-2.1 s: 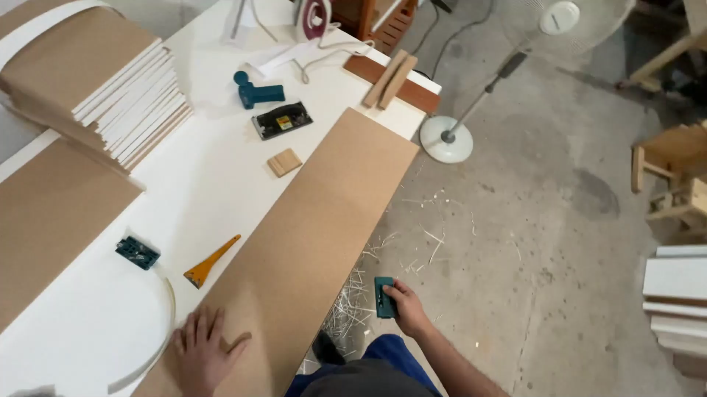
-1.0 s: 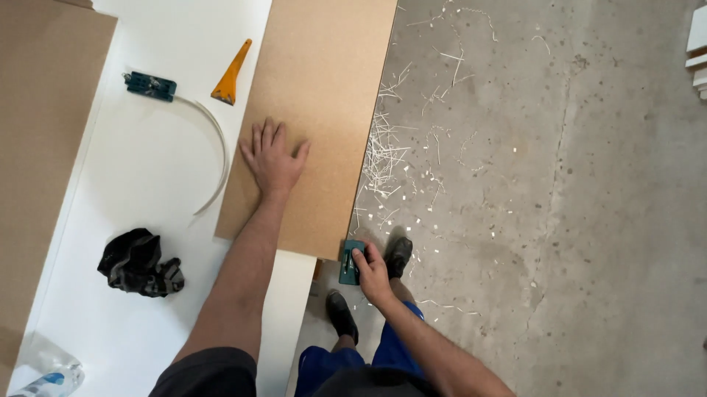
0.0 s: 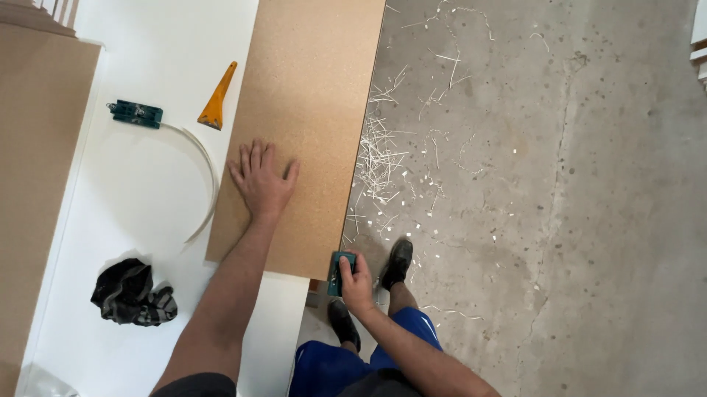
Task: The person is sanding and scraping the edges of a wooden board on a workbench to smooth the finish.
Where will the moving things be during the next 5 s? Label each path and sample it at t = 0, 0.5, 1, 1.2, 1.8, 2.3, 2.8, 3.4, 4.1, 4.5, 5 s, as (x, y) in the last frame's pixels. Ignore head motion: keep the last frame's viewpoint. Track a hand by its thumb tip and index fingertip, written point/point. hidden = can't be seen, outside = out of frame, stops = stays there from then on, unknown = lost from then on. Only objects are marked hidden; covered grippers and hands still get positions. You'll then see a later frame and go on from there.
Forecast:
teal edge trimmer: (341, 273) (339, 327) (330, 323) (326, 320) (322, 319) (337, 322) (336, 313) (335, 311) (348, 305) (339, 283) (342, 263)
right hand: (344, 258)/(343, 253) (336, 316)/(334, 310) (328, 309)/(338, 277) (319, 315)/(335, 278) (313, 318)/(334, 280) (341, 293)/(333, 292) (331, 284)/(340, 283) (335, 285)/(340, 283) (349, 296)/(347, 288) (341, 274)/(344, 263) (345, 251)/(349, 243)

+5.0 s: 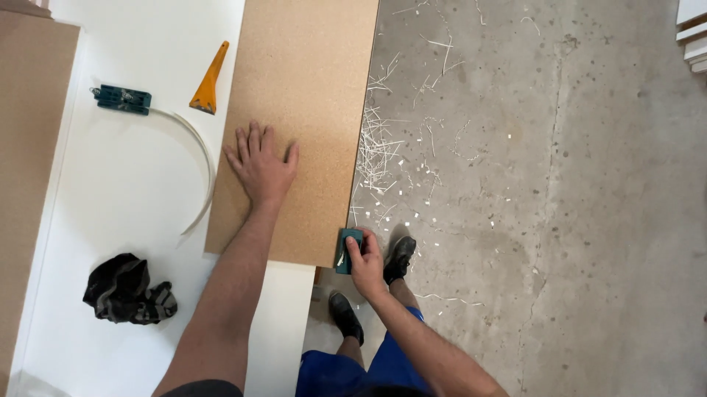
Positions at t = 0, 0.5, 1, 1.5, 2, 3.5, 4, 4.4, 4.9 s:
teal edge trimmer: (348, 251) (358, 178) (372, 64) (375, 61) (376, 68) outside outside (512, 109) (425, 241)
left hand: (296, 145)/(270, 130) (296, 147)/(270, 131) (296, 152)/(270, 133) (293, 141)/(269, 118) outside outside outside (309, 91)/(290, 73) (290, 184)/(262, 156)
right hand: (351, 238)/(354, 230) (359, 163)/(362, 161) (373, 47)/(376, 51) (377, 44)/(377, 53) (377, 52)/(378, 58) outside unknown

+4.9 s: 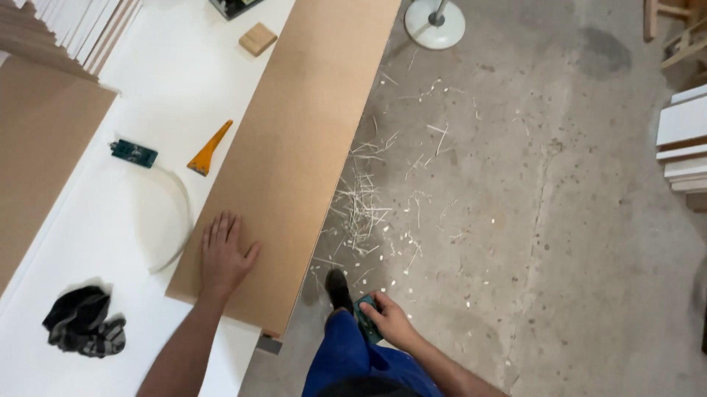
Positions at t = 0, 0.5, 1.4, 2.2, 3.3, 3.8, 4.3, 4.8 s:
teal edge trimmer: (368, 318) (295, 349) (306, 289) (327, 220) (375, 87) outside outside (451, 65)
left hand: (257, 243)/(237, 216) (257, 247)/(235, 223) (260, 249)/(237, 222) (258, 249)/(237, 219) (320, 97)/(304, 74) (320, 99)/(304, 79) (319, 101)/(303, 81) (379, 109)/(371, 90)
right hand: (362, 304)/(364, 308) (296, 343)/(299, 334) (306, 278)/(312, 274) (329, 208)/(334, 211) (377, 77)/(379, 84) outside outside (447, 57)/(459, 48)

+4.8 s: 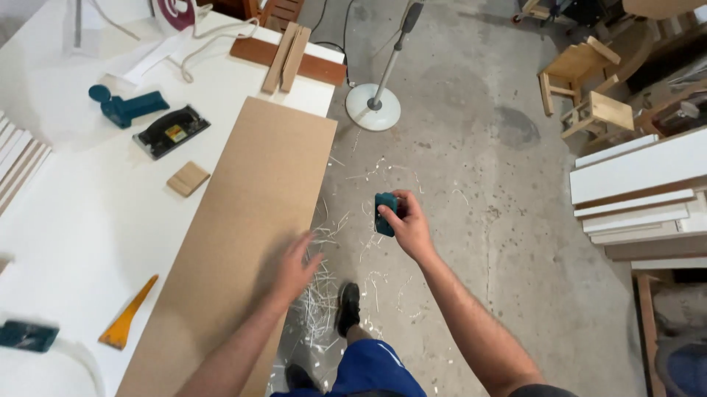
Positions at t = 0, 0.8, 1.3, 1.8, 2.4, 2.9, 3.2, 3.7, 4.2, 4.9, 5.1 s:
teal edge trimmer: (386, 214) (398, 396) outside outside outside (278, 365) (288, 310) (326, 247) (274, 193) (259, 172) (259, 172)
left hand: (319, 254)/(309, 233) (289, 361)/(283, 339) outside outside/(204, 390) outside/(204, 392) outside/(206, 388) outside/(203, 388) outside/(203, 388) (219, 394)/(201, 370) (216, 347)/(189, 339) (213, 344)/(186, 339)
right hand: (380, 208)/(391, 197) (400, 390)/(403, 378) outside outside outside (276, 359)/(285, 350) (287, 303)/(296, 298) (328, 240)/(330, 235) (275, 194)/(276, 186) (183, 122)/(162, 115) (176, 114)/(175, 109)

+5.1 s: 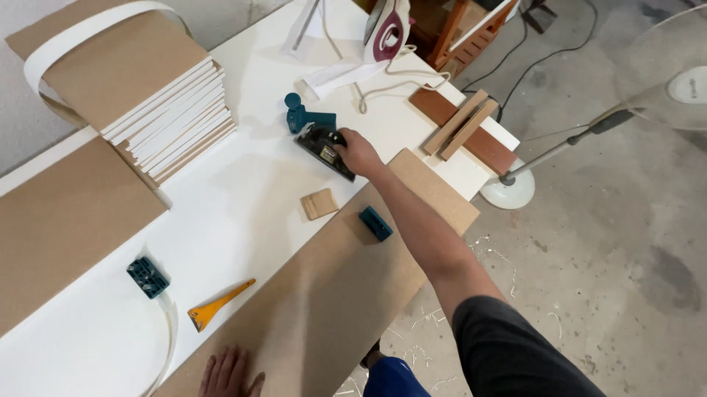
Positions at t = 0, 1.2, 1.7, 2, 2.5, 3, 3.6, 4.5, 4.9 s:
black hand sander: (327, 151) outside outside outside outside outside outside (367, 335) (369, 338)
left hand: (261, 370)/(244, 352) outside outside outside outside outside outside outside outside
right hand: (337, 148)/(338, 141) outside outside outside outside outside outside (370, 347)/(371, 351) (373, 344)/(374, 348)

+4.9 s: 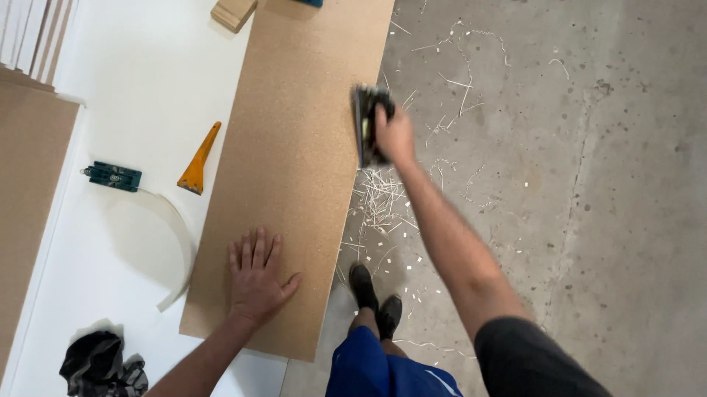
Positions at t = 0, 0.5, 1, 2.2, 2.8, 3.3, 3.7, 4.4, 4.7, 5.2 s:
black hand sander: (373, 127) (363, 143) (359, 185) outside (392, 4) outside outside outside (376, 56) (359, 127)
left hand: (298, 276)/(278, 237) (298, 275)/(276, 238) (317, 75)/(310, 59) (344, 52)/(332, 22) (344, 53)/(331, 19) (343, 56)/(330, 23) (344, 52)/(332, 15) (339, 56)/(332, 27) (335, 51)/(332, 27) (325, 40)/(324, 24)
right hand: (375, 114)/(380, 123) (366, 131)/(370, 136) (364, 169)/(368, 183) outside outside outside outside outside (379, 36)/(384, 50) (362, 108)/(370, 120)

